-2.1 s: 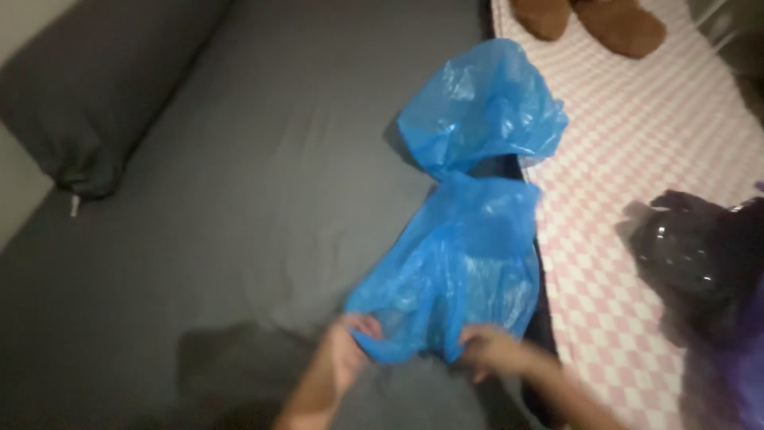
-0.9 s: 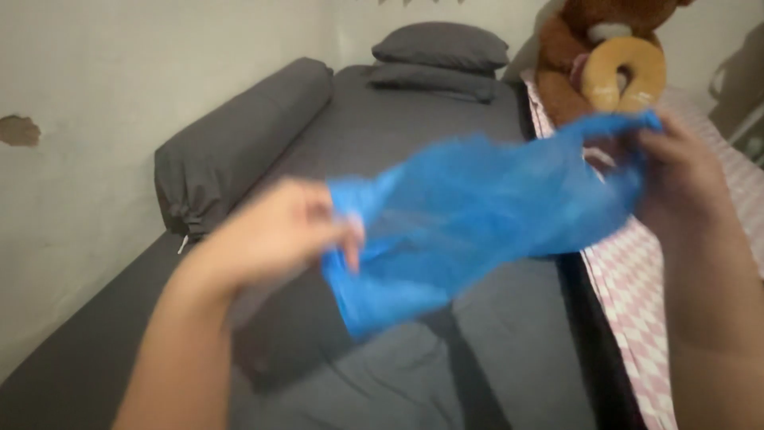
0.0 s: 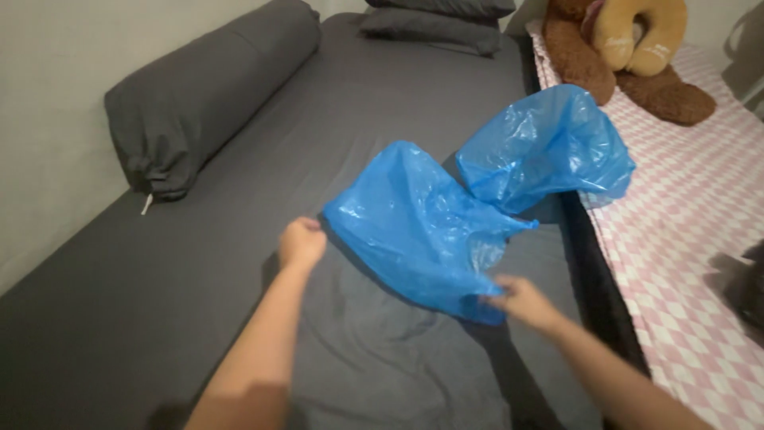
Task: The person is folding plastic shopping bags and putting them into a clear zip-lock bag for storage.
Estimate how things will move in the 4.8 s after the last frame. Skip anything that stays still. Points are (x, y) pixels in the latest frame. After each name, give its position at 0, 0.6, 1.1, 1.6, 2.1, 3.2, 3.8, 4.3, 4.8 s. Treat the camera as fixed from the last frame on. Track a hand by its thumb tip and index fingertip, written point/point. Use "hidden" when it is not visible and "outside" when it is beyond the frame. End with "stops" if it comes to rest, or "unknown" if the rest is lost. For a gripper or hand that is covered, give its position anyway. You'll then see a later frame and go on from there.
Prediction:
blue plastic shopping bag: (418, 233) (461, 233) (432, 242) (417, 294) (402, 302) (408, 294) (405, 276) stops
left hand: (317, 231)/(319, 222) (366, 237)/(362, 217) (320, 246)/(318, 238) (303, 281)/(302, 274) (317, 239)/(330, 228) (356, 320)/(349, 271) (324, 290)/(321, 290) (331, 297)/(319, 262) (316, 262)/(314, 266)
right hand: (488, 299)/(483, 282) (582, 273)/(587, 284) (593, 293)/(591, 294) (567, 304)/(556, 278) (503, 262)/(499, 253) (474, 315)/(483, 276) (492, 294)/(492, 271) (433, 320)/(434, 269) (481, 281)/(485, 278)

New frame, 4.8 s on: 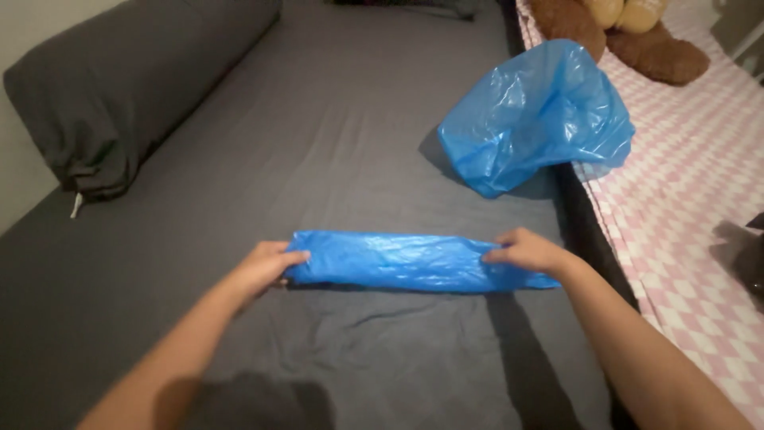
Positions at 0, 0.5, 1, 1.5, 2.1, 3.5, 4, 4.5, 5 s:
blue plastic shopping bag: (406, 262) (423, 259) (402, 270) (408, 230) (385, 275) (420, 280) (461, 246) (407, 312) (400, 279)
left hand: (307, 258)/(306, 262) (298, 256)/(292, 268) (304, 262)/(295, 251) (310, 244)/(314, 232) (304, 325)/(308, 315) (410, 266)/(391, 275) (404, 267)/(410, 249) (381, 329)/(387, 308) (385, 293)/(379, 305)
right hand: (491, 267)/(493, 263) (369, 284)/(377, 235) (467, 262)/(475, 232) (493, 246)/(487, 231) (374, 326)/(391, 267) (439, 296)/(421, 303) (442, 275)/(449, 249) (420, 336)/(416, 308) (419, 271)/(428, 240)

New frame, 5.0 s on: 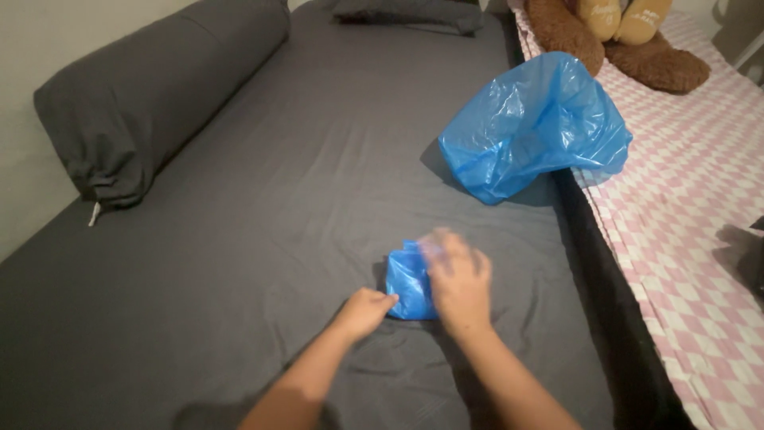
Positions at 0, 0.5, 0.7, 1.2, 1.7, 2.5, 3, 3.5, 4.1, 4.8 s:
blue plastic shopping bag: (411, 282) (425, 292) (462, 285) (580, 286) (566, 287) stops
blue plastic shopping bag: (536, 125) (536, 125) (536, 125) (536, 125) (541, 125) (484, 246) (438, 239) (385, 221) (397, 249) (371, 289)
left hand: (395, 298)/(389, 310) (417, 275)/(381, 277) (458, 274)/(429, 280) (582, 277)/(547, 284) (566, 197)/(555, 171) (419, 236)/(415, 204) (386, 232)/(383, 231) (262, 247)/(253, 239) (280, 270)/(272, 250) (236, 369)/(236, 360)
right hand: (430, 274)/(438, 244) (447, 283)/(448, 252) (557, 290)/(560, 234) (633, 296)/(654, 244) (604, 292)/(625, 252) (570, 276)/(566, 255) (499, 286)/(472, 238) (529, 237)/(521, 234) (507, 280)/(501, 282) (559, 323)/(538, 314)

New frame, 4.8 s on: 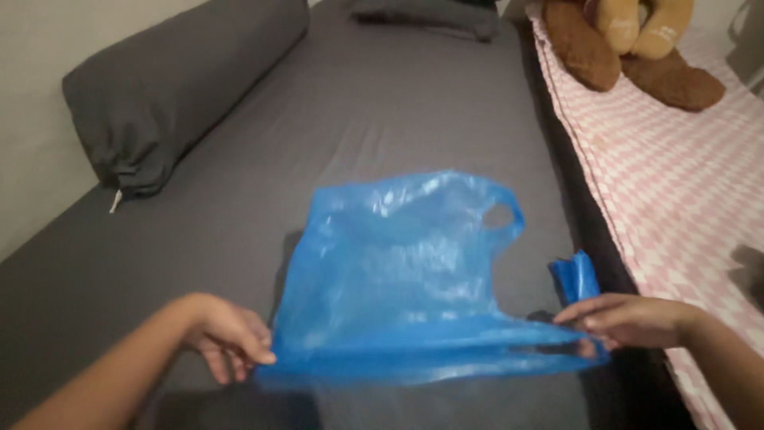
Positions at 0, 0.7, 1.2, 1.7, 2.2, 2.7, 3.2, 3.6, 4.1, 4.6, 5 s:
blue plastic shopping bag: (400, 281) (374, 301) (383, 266) (385, 318) (375, 283) (365, 286) (374, 267) (370, 272) (363, 265) (425, 206) (445, 289)
left hand: (273, 348)/(269, 341) (235, 225)/(248, 215) (235, 314)/(245, 292) (259, 394)/(283, 356) (273, 305)/(281, 300) (300, 271)/(297, 260) (284, 273)/(291, 280) (277, 278)/(272, 284) (324, 323)/(311, 272) (360, 227)/(403, 271) (412, 280)/(433, 288)
right hand: (577, 321)/(555, 313) (571, 214)/(565, 210) (599, 302)/(571, 279) (510, 367)/(508, 306) (464, 306)/(460, 286) (425, 311)/(407, 296) (412, 239)/(426, 230) (381, 308)/(381, 248) (422, 257)/(428, 231) (460, 210)/(438, 204) (462, 292)/(439, 298)

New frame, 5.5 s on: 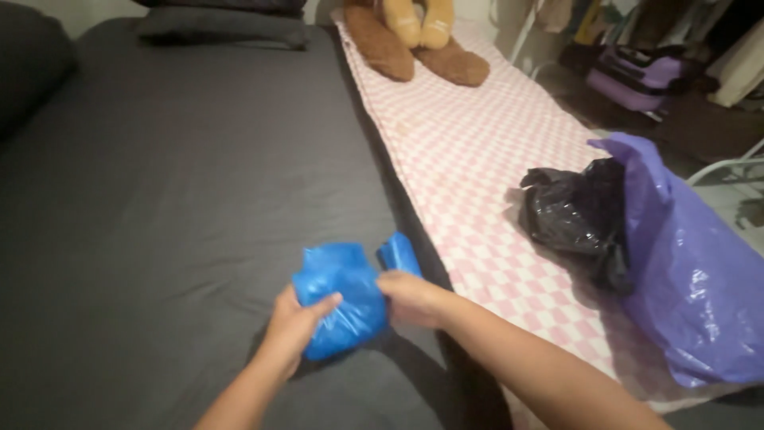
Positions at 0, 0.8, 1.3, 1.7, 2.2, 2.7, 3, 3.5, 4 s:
blue plastic shopping bag: (340, 301) (395, 263) (413, 254) (400, 267) (392, 274) stops
purple plastic bag: (692, 269) (692, 269) (692, 269) (692, 269) (698, 178) (135, 330) (181, 326) (183, 362) (169, 363)
left hand: (336, 296)/(329, 280) (379, 257)/(375, 260) (399, 248)/(369, 246) (389, 250)/(377, 255) (269, 184)/(273, 197) outside outside outside outside/(164, 400)
right hand: (367, 285)/(353, 287) (425, 314)/(439, 254) (470, 259)/(470, 226) (470, 266)/(480, 248) (554, 151)/(548, 144) (233, 361)/(223, 314) (351, 300)/(366, 300) (354, 337)/(365, 350) (349, 243)/(344, 236)

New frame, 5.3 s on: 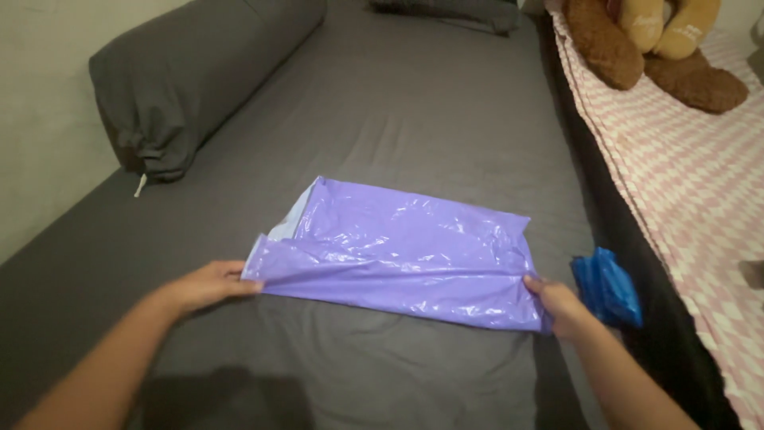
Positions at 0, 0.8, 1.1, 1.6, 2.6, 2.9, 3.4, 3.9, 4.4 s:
purple plastic bag: (400, 257) (402, 276) (387, 278) (396, 265) (401, 259) (405, 264) (401, 289) (518, 142) (439, 293)
left hand: (259, 289)/(264, 274) (294, 297)/(288, 295) (278, 254)/(283, 265) (273, 245)/(268, 234) (359, 229)/(353, 223) (357, 235)/(346, 235) (372, 256)/(362, 258) (437, 154)/(435, 131) (403, 325)/(411, 318)
right hand: (527, 276)/(518, 281) (527, 312)/(517, 300) (545, 266)/(532, 268) (534, 268)/(547, 273) (464, 248)/(469, 244) (437, 264)/(454, 232) (501, 319)/(510, 311) (527, 164)/(540, 134) (459, 338)/(446, 323)

